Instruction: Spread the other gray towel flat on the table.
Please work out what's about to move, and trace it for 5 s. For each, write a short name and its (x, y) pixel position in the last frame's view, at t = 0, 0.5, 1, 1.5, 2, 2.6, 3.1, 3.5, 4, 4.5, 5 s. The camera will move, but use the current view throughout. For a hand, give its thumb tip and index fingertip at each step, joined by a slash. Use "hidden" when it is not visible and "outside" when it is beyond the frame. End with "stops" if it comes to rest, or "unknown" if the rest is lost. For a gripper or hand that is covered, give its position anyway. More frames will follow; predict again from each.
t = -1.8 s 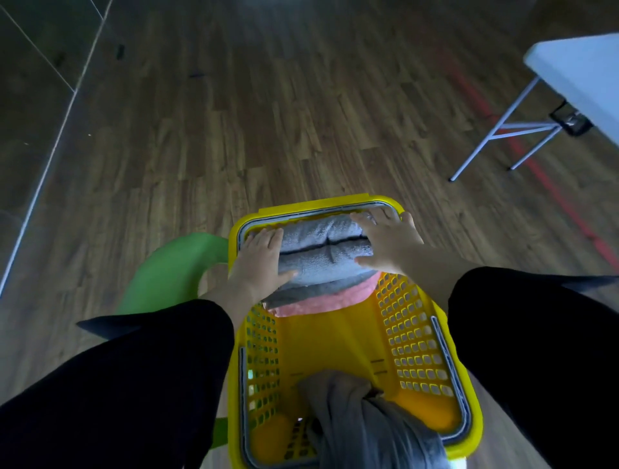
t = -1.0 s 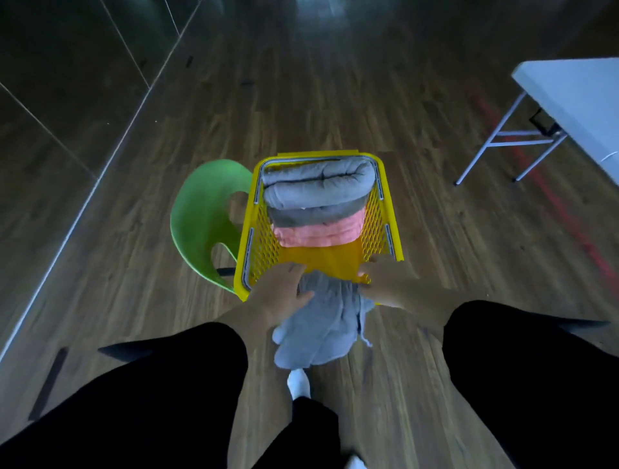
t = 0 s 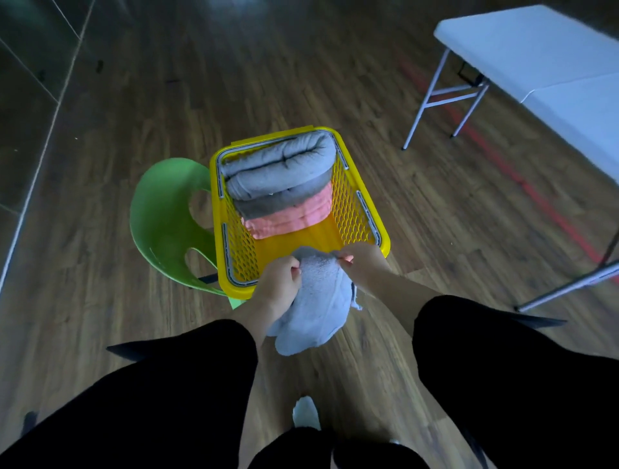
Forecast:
large gray towel: (314, 302) (377, 285) (573, 257) (575, 205) (562, 106) (483, 30) outside outside outside outside outside
left hand: (294, 268)/(294, 278) (427, 209)/(427, 206) outside outside outside outside outside outside outside outside outside
right hand: (341, 256)/(337, 258) (504, 204)/(491, 200) outside outside outside outside outside outside outside outside outside

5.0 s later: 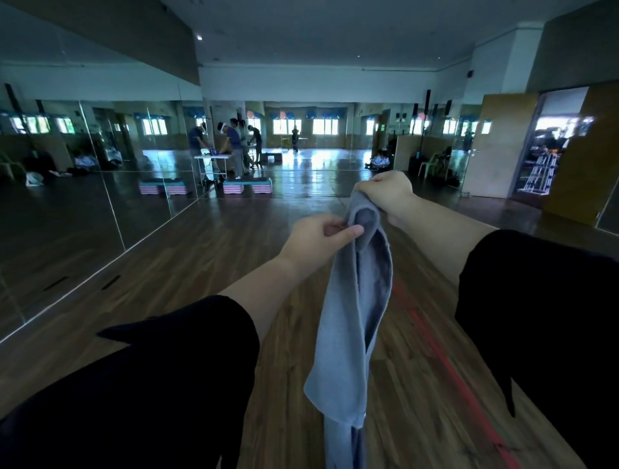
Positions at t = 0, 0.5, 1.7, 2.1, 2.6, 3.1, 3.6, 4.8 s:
large gray towel: (350, 329) (320, 323) (356, 306) (350, 300) (322, 295) (335, 295) (377, 268) (613, 276)
left hand: (356, 227)/(348, 227) (314, 192)/(318, 197) (335, 200)/(331, 203) (308, 166)/(303, 177) (276, 143)/(272, 151) (282, 159)/(277, 168) (343, 158)/(336, 168) (607, 118)/(586, 132)
right hand: (358, 186)/(362, 196) (340, 197)/(353, 211) (343, 174)/(341, 182) (353, 205)/(374, 214) (412, 227)/(424, 236) (453, 203)/(442, 200) (495, 172)/(488, 173) outside

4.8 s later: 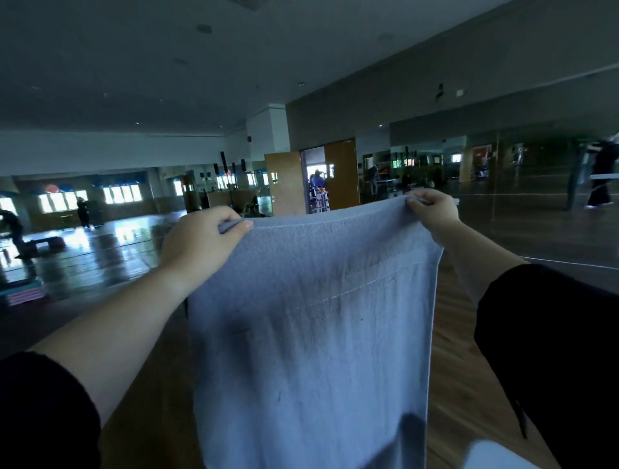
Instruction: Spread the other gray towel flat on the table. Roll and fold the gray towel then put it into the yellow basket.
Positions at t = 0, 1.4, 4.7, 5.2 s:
large gray towel: (317, 348) (541, 421) outside outside
right hand: (411, 199)/(407, 196) outside unknown

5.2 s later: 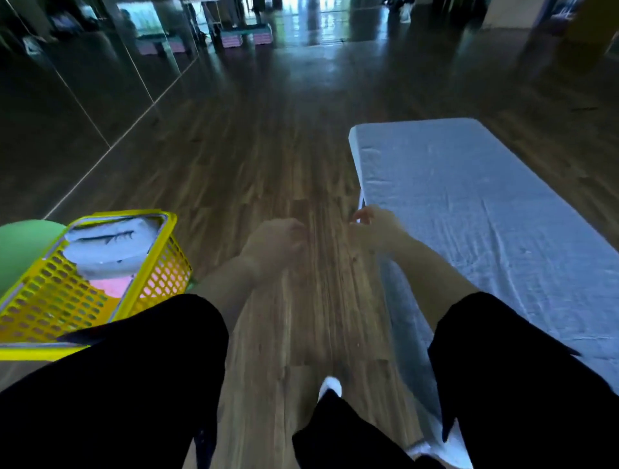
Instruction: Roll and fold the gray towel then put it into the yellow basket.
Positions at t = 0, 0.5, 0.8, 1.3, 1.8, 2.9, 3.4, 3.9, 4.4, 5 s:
large gray towel: (474, 242) (474, 242) (474, 242) (474, 242) (467, 236) (453, 223) (449, 218) (448, 210) (468, 207) (604, 272)
left hand: (301, 241)/(301, 228) (329, 131)/(330, 126) (355, 108)/(360, 104) (370, 132)/(381, 133) (359, 133)/(372, 130) (362, 142)/(372, 143) (362, 153)/(373, 153) (368, 185)/(384, 190) (405, 258)/(428, 269) outside
right hand: (349, 226)/(353, 220) (364, 133)/(368, 133) (381, 117)/(388, 119) (379, 151)/(391, 152) (368, 153)/(385, 155) (378, 175)/(392, 179) (379, 200)/(393, 206) (369, 228)/(394, 232) (389, 314)/(414, 333) outside

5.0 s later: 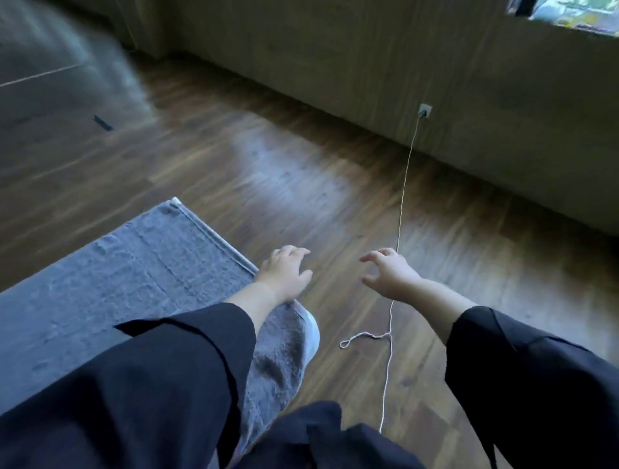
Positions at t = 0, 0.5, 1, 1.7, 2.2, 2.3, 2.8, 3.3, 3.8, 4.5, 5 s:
large gray towel: (87, 309) (87, 309) (87, 309) (87, 309) (85, 299) (90, 296) (99, 279) (102, 303) (116, 312) (126, 313) (120, 313)
left hand: (309, 269)/(307, 250) (294, 195)/(289, 186) (233, 171)/(220, 171) (187, 206)/(168, 214) (227, 242)/(213, 260) (230, 242)/(211, 259) (222, 233)/(216, 240) (282, 270)/(263, 285) (315, 307)/(299, 310) (339, 326)/(316, 327) (312, 313)/(299, 315)
right hand: (362, 278)/(361, 260) (329, 199)/(324, 191) (258, 153)/(247, 151) (185, 182)/(173, 192) (191, 207)/(179, 220) (188, 208)/(179, 217) (183, 197)/(173, 204) (234, 224)/(222, 246) (262, 245)/(242, 268) (257, 240)/(244, 265) (241, 243)/(229, 256)

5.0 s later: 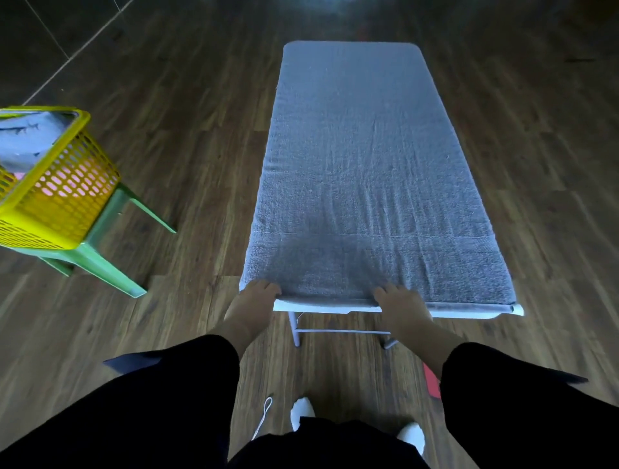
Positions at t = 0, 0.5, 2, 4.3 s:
large gray towel: (366, 174) (365, 170) (446, 171) (399, 159)
left hand: (265, 301)/(277, 294) (291, 291)/(305, 279) (352, 284)/(355, 287) (291, 274)/(292, 272)
right hand: (389, 316)/(381, 291) (388, 288)/(386, 283) (525, 276)/(514, 272) (482, 283)/(471, 274)

